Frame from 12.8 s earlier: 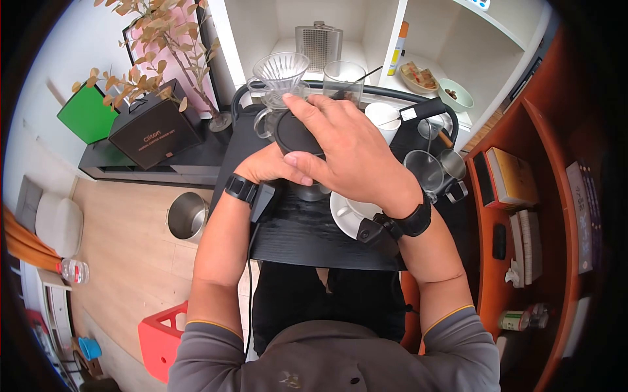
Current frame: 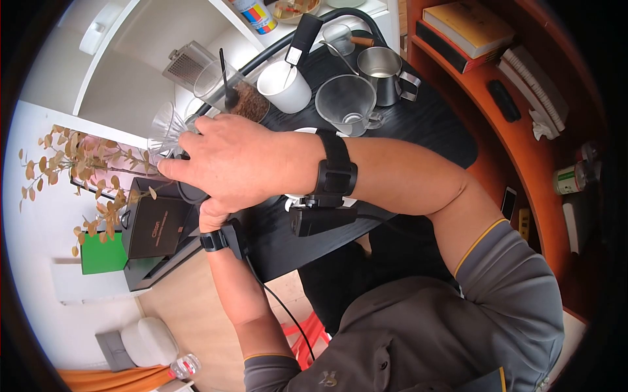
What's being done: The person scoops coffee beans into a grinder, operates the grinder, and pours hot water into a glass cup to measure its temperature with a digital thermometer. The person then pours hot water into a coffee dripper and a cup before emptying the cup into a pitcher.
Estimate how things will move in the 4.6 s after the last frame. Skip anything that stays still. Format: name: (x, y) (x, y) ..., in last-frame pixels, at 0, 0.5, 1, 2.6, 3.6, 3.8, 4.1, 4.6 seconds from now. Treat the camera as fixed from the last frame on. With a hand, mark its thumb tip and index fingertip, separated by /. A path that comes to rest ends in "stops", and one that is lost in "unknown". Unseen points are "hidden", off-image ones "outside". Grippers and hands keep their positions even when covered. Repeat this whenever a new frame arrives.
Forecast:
right hand: (214, 206)/(174, 164) (217, 209)/(176, 167) (214, 196)/(175, 161) (214, 199)/(175, 164) (213, 197)/(177, 163) (207, 194)/(179, 152) (210, 196)/(176, 154) (205, 196)/(178, 145)

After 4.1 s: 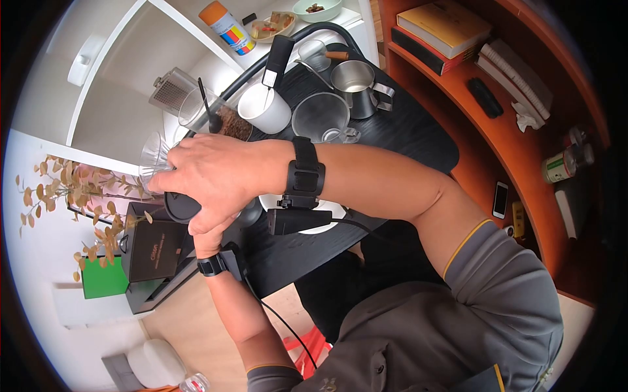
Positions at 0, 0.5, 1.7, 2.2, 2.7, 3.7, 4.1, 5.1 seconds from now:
left hand: (233, 211)/(221, 191) (238, 210)/(223, 188) (235, 211)/(217, 191) (236, 221)/(218, 194) (243, 223)/(217, 187) (232, 226)/(212, 181) stops
right hand: (200, 221)/(166, 183) (195, 221)/(167, 175) (204, 219)/(165, 177) (210, 220)/(171, 185) (212, 221)/(172, 186) (204, 227)/(154, 193) (203, 215)/(163, 172) (205, 219)/(160, 181)

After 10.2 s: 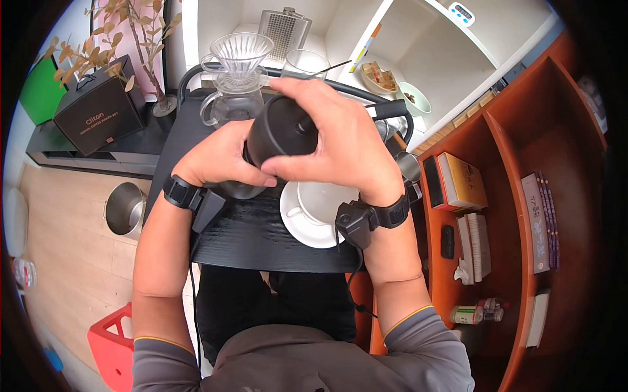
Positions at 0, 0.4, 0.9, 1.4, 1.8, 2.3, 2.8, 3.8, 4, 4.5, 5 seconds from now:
left hand: (272, 188)/(287, 140) (268, 187)/(285, 138) (268, 189)/(285, 140) (272, 187)/(286, 134) (275, 180)/(285, 135) (273, 182)/(287, 135) (276, 184)/(288, 135) (281, 181)/(289, 134) (282, 178)/(284, 132) (260, 187)/(273, 140) (264, 185)/(274, 139)
right hand: (276, 163)/(279, 86) (276, 170)/(269, 94) (278, 167)/(266, 94) (275, 168)/(266, 94) (281, 161)/(276, 90) (283, 164)/(276, 93) (282, 163)/(281, 91) (276, 149)/(295, 84) (277, 143)/(298, 82) (282, 145)/(290, 80) (276, 137)/(296, 80)

